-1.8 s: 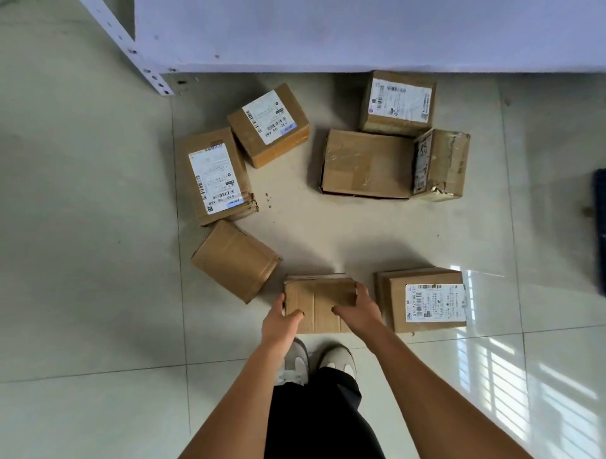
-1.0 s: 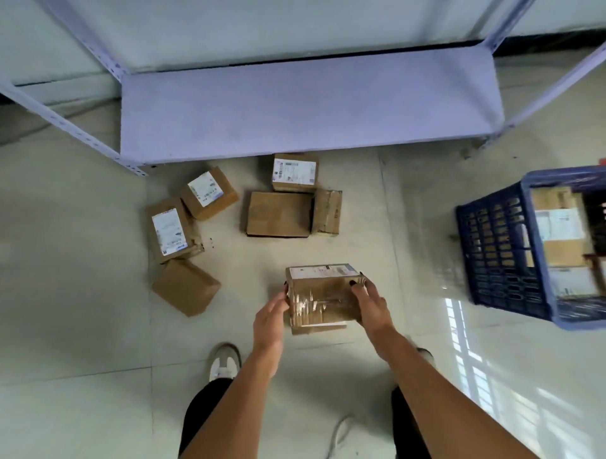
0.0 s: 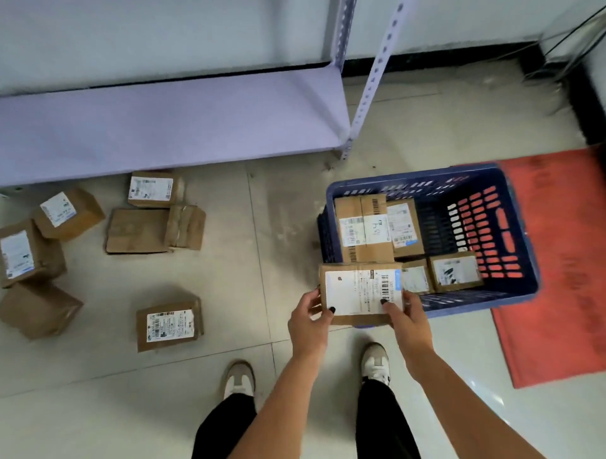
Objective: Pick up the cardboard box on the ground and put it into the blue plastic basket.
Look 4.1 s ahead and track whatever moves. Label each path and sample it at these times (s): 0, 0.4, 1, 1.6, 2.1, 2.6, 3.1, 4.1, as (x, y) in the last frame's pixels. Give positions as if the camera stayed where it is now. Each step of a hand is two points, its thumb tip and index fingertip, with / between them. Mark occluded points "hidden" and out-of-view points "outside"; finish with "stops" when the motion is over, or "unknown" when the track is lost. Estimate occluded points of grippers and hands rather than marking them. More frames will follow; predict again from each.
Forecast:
cardboard box with blue-cornered label: (361, 293) (398, 287) (377, 285) (367, 285) (367, 282) (369, 280) (367, 288) (367, 288)
left hand: (331, 311)/(323, 291) (384, 302)/(373, 287) (374, 296)/(353, 280) (365, 292)/(352, 288) (370, 283)/(359, 270) (366, 288)/(350, 276) (347, 268)/(318, 239) (138, 330)/(124, 315)
right hand: (384, 303)/(391, 290) (422, 297)/(419, 286) (396, 295)/(396, 283) (382, 295)/(389, 279) (381, 287)/(382, 275) (383, 290)/(384, 275) (357, 272)/(360, 239) (157, 318)/(183, 294)

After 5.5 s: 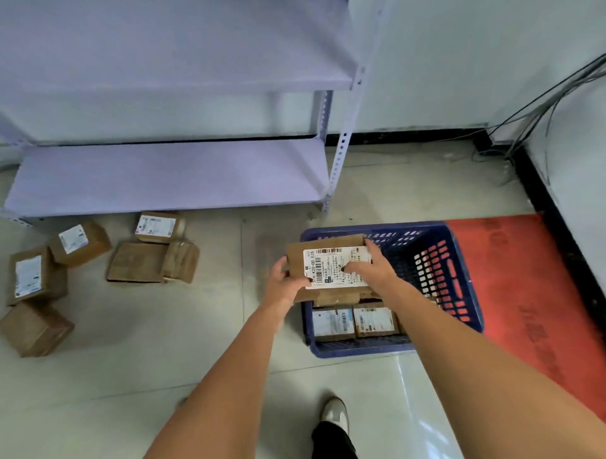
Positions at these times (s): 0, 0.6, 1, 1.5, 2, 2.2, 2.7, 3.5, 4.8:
cardboard box with densely printed label: (329, 268) (348, 322) (349, 321) (345, 323) stops
small cardboard box marked 8825: (180, 261) (180, 261) (180, 261) (180, 261) (180, 261) (180, 261) (180, 261) (180, 261) (157, 270)
left hand: (311, 282)/(294, 257) (342, 331)/(321, 313) (337, 319)/(326, 314) (340, 319)/(326, 318) (336, 321)/(325, 317) (337, 324)/(325, 317) (321, 290)/(299, 264) (62, 277)/(54, 255) (134, 292)/(152, 277)
right hand: (343, 270)/(361, 241) (361, 325)/(375, 301) (361, 314)/(368, 302) (361, 308)/(369, 306) (352, 316)/(364, 308) (356, 321)/(367, 305) (330, 295)/(341, 263) (85, 276)/(115, 249) (145, 285)/(186, 267)

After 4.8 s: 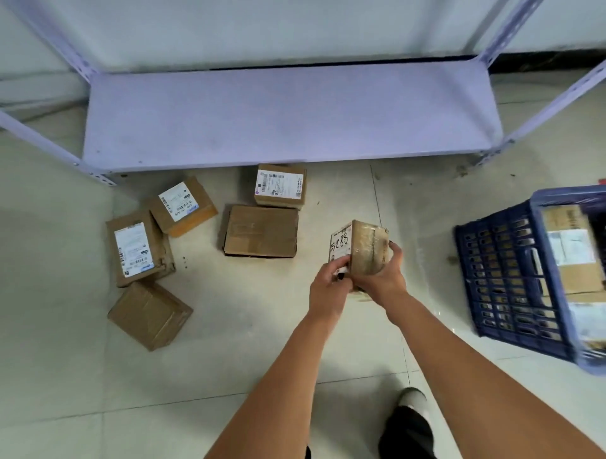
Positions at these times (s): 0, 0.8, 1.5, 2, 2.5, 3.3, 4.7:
small cardboard box marked 8825: (359, 251) outside outside (595, 319) outside outside outside
left hand: (351, 287)/(353, 261) outside outside outside outside (384, 248)/(337, 221) (234, 254)/(225, 248)
right hand: (344, 273)/(385, 245) outside outside outside outside (408, 253)/(410, 207) (288, 244)/(299, 232)

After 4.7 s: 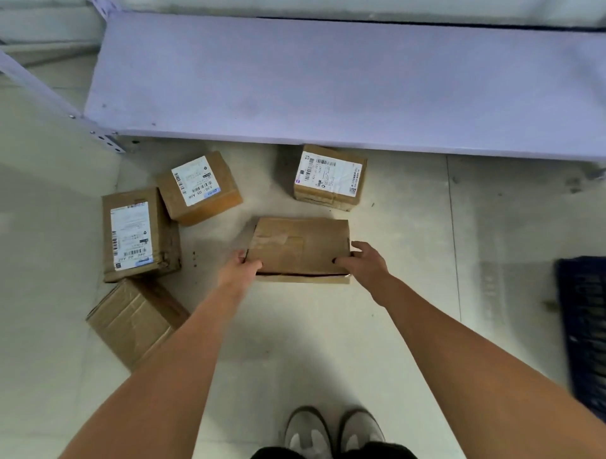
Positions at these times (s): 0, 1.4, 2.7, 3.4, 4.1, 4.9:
large cardboard box marked 7786: (299, 248) outside outside outside stops
cardboard box with yellow-cornered label: (135, 321) (135, 321) (135, 321) (135, 321) (135, 321) (148, 336)
left hand: (259, 261)/(248, 250) outside outside outside (88, 390)/(78, 337) (115, 364)/(115, 347)
right hand: (336, 258)/(349, 242) outside outside outside (166, 402)/(198, 328) (131, 368)/(155, 334)

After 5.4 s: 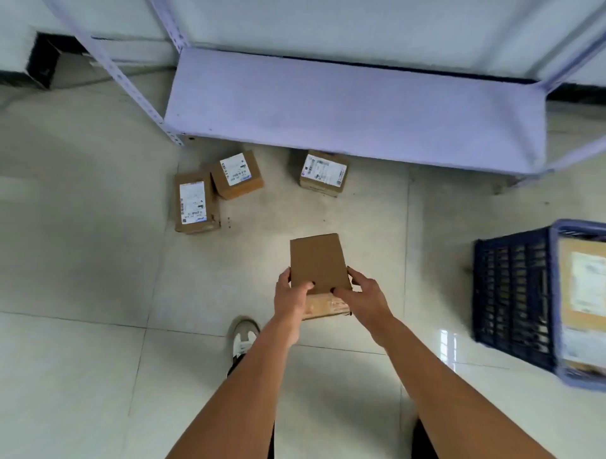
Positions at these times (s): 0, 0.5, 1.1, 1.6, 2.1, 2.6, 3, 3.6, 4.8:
cardboard box with yellow-cornered label: (320, 273) (522, 327) outside outside outside outside stops
left hand: (311, 282)/(296, 266) (501, 324)/(527, 332) outside outside outside outside outside outside (263, 267)/(261, 252)
right hand: (334, 288)/(343, 264) (580, 349)/(566, 325) outside outside outside outside outside outside (327, 271)/(335, 245)

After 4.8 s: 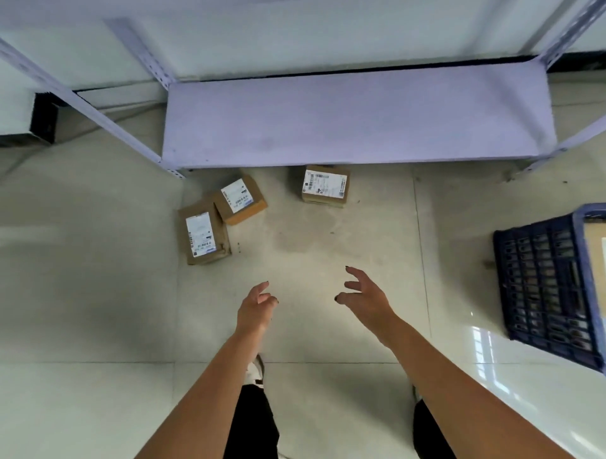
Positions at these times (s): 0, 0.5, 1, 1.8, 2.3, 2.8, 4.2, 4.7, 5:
cardboard box with long white label: (205, 233) (205, 233) (200, 236) (359, 295) (580, 339) outside outside outside outside
left hand: (274, 299)/(270, 283) (182, 276)/(182, 264) (192, 259)/(196, 249) (355, 322)/(341, 292) (583, 375)/(540, 337) outside outside outside outside
right hand: (338, 298)/(343, 268) (219, 278)/(230, 260) (197, 252)/(210, 241) (365, 330)/(373, 301) outside/(598, 345) outside outside outside outside

